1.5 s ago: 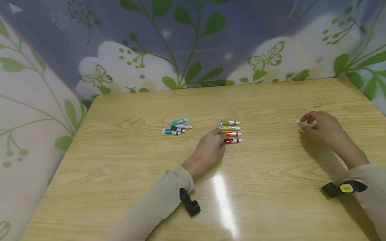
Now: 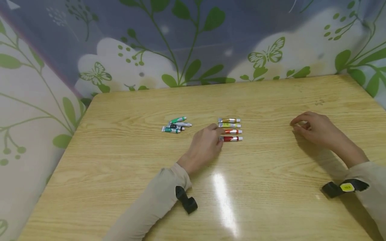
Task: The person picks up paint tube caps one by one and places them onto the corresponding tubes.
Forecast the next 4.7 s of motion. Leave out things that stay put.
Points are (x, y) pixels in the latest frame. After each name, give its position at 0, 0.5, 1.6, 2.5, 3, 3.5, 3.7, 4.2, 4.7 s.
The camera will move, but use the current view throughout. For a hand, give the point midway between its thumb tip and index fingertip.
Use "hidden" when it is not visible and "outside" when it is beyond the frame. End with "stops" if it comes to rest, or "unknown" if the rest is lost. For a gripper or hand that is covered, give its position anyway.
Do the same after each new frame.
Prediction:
teal green paint tube: (171, 130) (171, 130) (171, 130) (176, 131) (179, 135) (179, 134) (183, 131) (196, 127) (205, 131)
small white tube cap: (294, 125) hidden (297, 130) hidden hidden (286, 123) (286, 121) (286, 115) (272, 123)
left hand: (221, 136) (209, 133) (169, 132) (177, 133) (181, 135) (180, 134) (182, 131) (195, 128) (203, 132)
right hand: (287, 126) (289, 129) (290, 130) (288, 129) (287, 127) (282, 125) (281, 122) (280, 117) (267, 124)

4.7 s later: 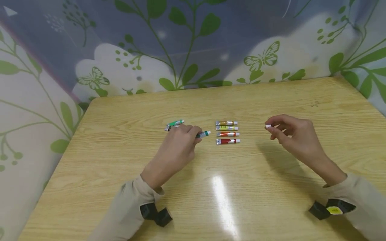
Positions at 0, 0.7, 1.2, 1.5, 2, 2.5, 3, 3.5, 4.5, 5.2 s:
teal green paint tube: (202, 135) (213, 141) (221, 149) (225, 154) stops
small white tube cap: (268, 126) (257, 134) (238, 147) (236, 153) stops
left hand: (200, 135) (211, 141) (218, 150) (221, 155) stops
right hand: (263, 126) (253, 135) (236, 148) (234, 153) (234, 153) (236, 152) (234, 154) stops

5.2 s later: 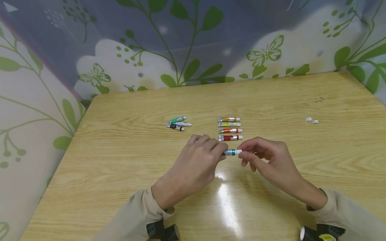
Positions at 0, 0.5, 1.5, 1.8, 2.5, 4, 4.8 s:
teal green paint tube: (229, 153) (229, 152) (229, 152) (229, 152) (233, 155) (241, 157) (242, 157)
small white tube cap: (239, 152) (239, 151) (240, 151) (240, 152) (243, 153) (252, 155) hidden
left hand: (223, 153) (224, 153) (224, 153) (225, 153) (227, 156) (236, 156) (236, 156)
right hand: (237, 153) (237, 152) (236, 152) (238, 152) (240, 153) (247, 159) (250, 157)

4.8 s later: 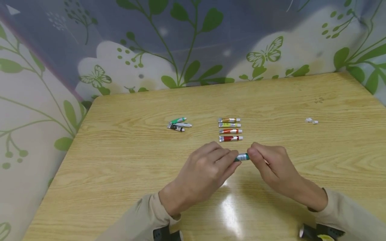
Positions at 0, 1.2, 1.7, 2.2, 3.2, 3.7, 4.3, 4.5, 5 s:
teal green paint tube: (242, 157) (232, 145) (236, 143) (236, 143) (235, 143) (237, 145) (235, 146) stops
left hand: (236, 156) (227, 145) (229, 143) (230, 143) (229, 143) (232, 144) (229, 145) stops
right hand: (250, 158) (274, 123) (285, 118) (291, 119) (304, 118) (308, 121) (308, 124) (307, 125) (311, 126)

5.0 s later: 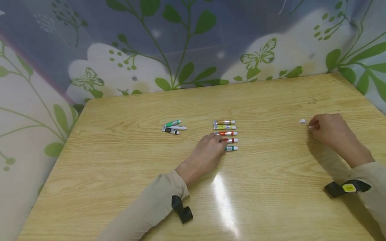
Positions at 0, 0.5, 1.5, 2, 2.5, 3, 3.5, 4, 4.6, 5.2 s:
black paint tube: (171, 131) (171, 131) (171, 131) (172, 132) (172, 133) (176, 132) (186, 124) (206, 129) (215, 137) (221, 141)
small white tube cap: (311, 127) (311, 127) hidden hidden hidden hidden (289, 123) (278, 125) (271, 131) (266, 133)
left hand: (223, 148) (224, 148) (206, 137) (180, 132) (172, 131) (172, 132) (182, 127) (202, 129) (212, 136) (217, 141)
right hand: (305, 127) (307, 128) (302, 128) (301, 128) (299, 128) (298, 124) (281, 125) (273, 127) (267, 133) (261, 134)

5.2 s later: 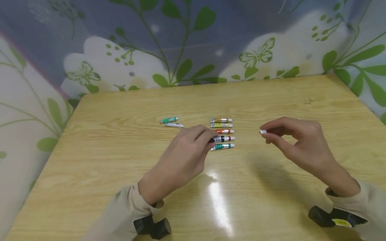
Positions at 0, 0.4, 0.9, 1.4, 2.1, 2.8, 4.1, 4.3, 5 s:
black paint tube: (218, 139) (224, 144) (228, 146) (234, 152) (234, 153) (235, 154) (237, 156) (235, 153) (235, 153)
small white tube cap: (263, 132) (256, 139) (252, 144) (247, 151) (246, 152) (246, 152) (246, 155) (245, 152) (245, 151)
left hand: (214, 138) (221, 145) (225, 147) (229, 152) stops
right hand: (258, 133) (252, 140) (248, 145) (243, 151) (243, 151) (243, 152) (246, 152) (244, 148) (241, 152)

